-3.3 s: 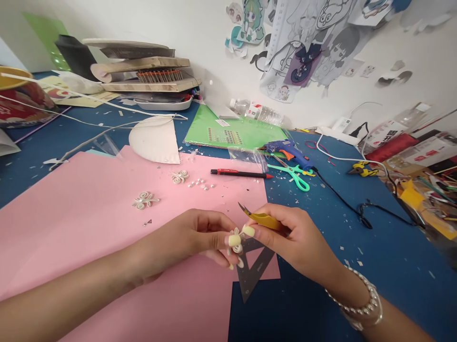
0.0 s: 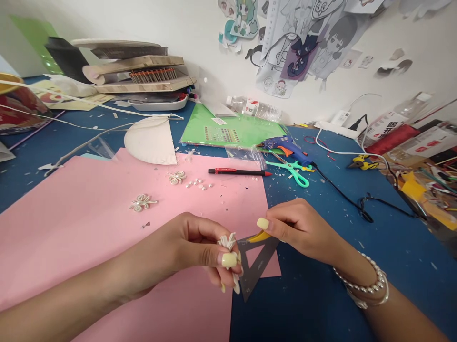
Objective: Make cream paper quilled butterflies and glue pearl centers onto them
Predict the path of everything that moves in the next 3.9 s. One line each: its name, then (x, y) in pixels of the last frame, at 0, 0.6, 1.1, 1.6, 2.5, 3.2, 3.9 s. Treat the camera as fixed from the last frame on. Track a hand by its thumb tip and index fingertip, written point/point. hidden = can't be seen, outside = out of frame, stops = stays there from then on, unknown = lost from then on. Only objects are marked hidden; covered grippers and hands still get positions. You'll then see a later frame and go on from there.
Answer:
cream quilled paper butterfly: (228, 245) (230, 267) (230, 272) (229, 274) (230, 283) (230, 264) (230, 267)
yellow tweezers: (260, 237) (260, 253) (259, 262) (258, 264) (262, 274) (257, 258) (255, 264)
left hand: (244, 262)/(239, 277) (243, 289)/(240, 299) (242, 302)/(247, 309) (241, 301)/(245, 306) (241, 310)/(242, 319) (239, 290)/(234, 292) (246, 291)/(243, 295)
right hand: (254, 227)/(291, 233) (252, 243)/(288, 249) (252, 249)/(286, 273) (252, 251)/(285, 275) (249, 257)/(289, 283) (251, 250)/(278, 274) (253, 263)/(268, 281)

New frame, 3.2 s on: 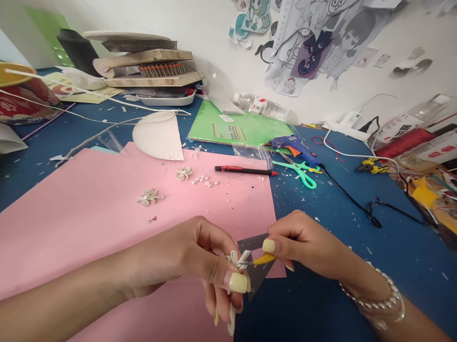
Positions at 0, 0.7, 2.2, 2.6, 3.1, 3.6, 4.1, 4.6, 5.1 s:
cream quilled paper butterfly: (239, 263) (238, 266) (237, 255) (237, 254) (239, 265) (239, 263) (239, 263) (238, 250) (237, 246)
yellow tweezers: (264, 258) (262, 264) (257, 253) (258, 254) (261, 268) (258, 263) (259, 261) (269, 234) (266, 237)
left hand: (248, 290)/(243, 292) (255, 292)/(252, 295) (250, 284)/(249, 287) (253, 278)/(248, 283) (257, 294)/(259, 291) (253, 290)/(251, 290) (251, 286)/(250, 289) (251, 267)/(247, 277) (251, 263)/(248, 273)
right hand: (259, 250)/(285, 275) (261, 263)/(275, 282) (257, 253)/(269, 263) (258, 257)/(268, 270) (259, 260)/(286, 290) (257, 264)/(274, 281) (259, 262)/(270, 274) (268, 237)/(271, 246) (263, 241)/(265, 239)

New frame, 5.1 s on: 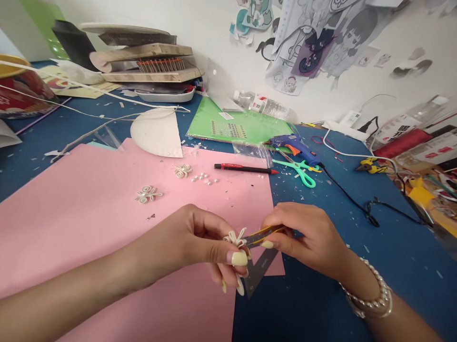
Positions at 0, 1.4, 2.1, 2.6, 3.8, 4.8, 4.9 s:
cream quilled paper butterfly: (237, 243) (239, 249) (241, 247) (235, 238) (239, 255) (239, 231) (240, 232)
yellow tweezers: (266, 235) (261, 249) (261, 247) (255, 238) (271, 242) (277, 237) (278, 237)
left hand: (250, 260)/(248, 271) (255, 265)/(250, 277) (257, 263)/(251, 279) (251, 256)/(244, 267) (251, 273)/(250, 280) (238, 235)/(242, 229) (239, 236)/(243, 230)
right hand: (263, 238)/(265, 237) (258, 256)/(259, 251) (258, 253)/(261, 242) (256, 241)/(258, 240) (255, 300)/(240, 244) (263, 232)/(254, 235) (262, 232)/(255, 235)

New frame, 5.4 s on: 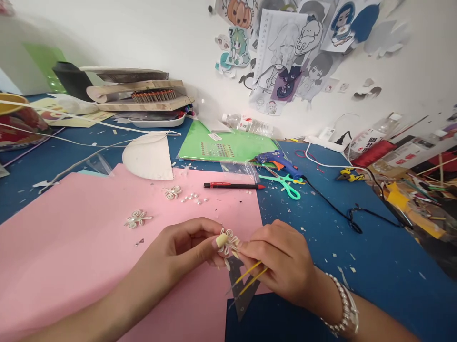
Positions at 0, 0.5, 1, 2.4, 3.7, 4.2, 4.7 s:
cream quilled paper butterfly: (228, 243) (222, 256) (223, 269) (225, 299) (227, 250) (224, 259) (229, 252)
yellow tweezers: (251, 275) (257, 247) (243, 257) (245, 284) (262, 282) (258, 288) (260, 267)
left hand: (227, 238)/(230, 244) (227, 240)/(224, 259) (232, 248)/(227, 273) (236, 281)/(226, 298) (230, 271)/(237, 225) (227, 266)/(244, 252) (230, 261)/(243, 244)
right hand: (242, 254)/(239, 252) (254, 270)/(246, 244) (249, 260)/(247, 257) (250, 292)/(247, 285) (249, 257)/(245, 257) (244, 266)/(239, 261) (249, 252)/(242, 255)

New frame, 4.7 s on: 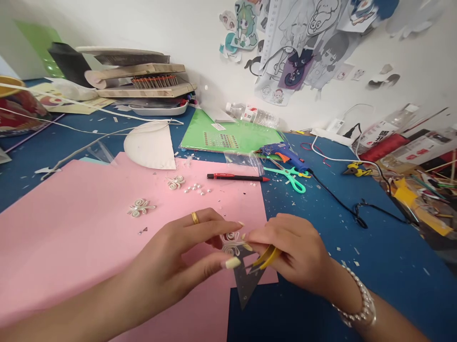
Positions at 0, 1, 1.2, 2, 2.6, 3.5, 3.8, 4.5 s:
cream quilled paper butterfly: (233, 242) (231, 248) (231, 253) (231, 261) (232, 264) (231, 260) (227, 249) (231, 242)
yellow tweezers: (265, 258) (251, 246) (248, 248) (245, 255) (245, 258) (242, 252) (255, 235) (254, 250)
left hand: (234, 252)/(247, 235) (239, 257)/(236, 258) (239, 267)/(239, 269) (243, 276)/(243, 287) (242, 278)/(245, 288) (240, 277)/(232, 282) (237, 253)/(227, 261) (211, 248)/(228, 252)
right hand: (254, 244)/(246, 246) (258, 249)/(245, 242) (253, 252)/(244, 247) (249, 257)/(241, 256) (247, 266)/(238, 261) (247, 257)/(237, 256) (253, 246)/(246, 236) (245, 245)/(242, 249)

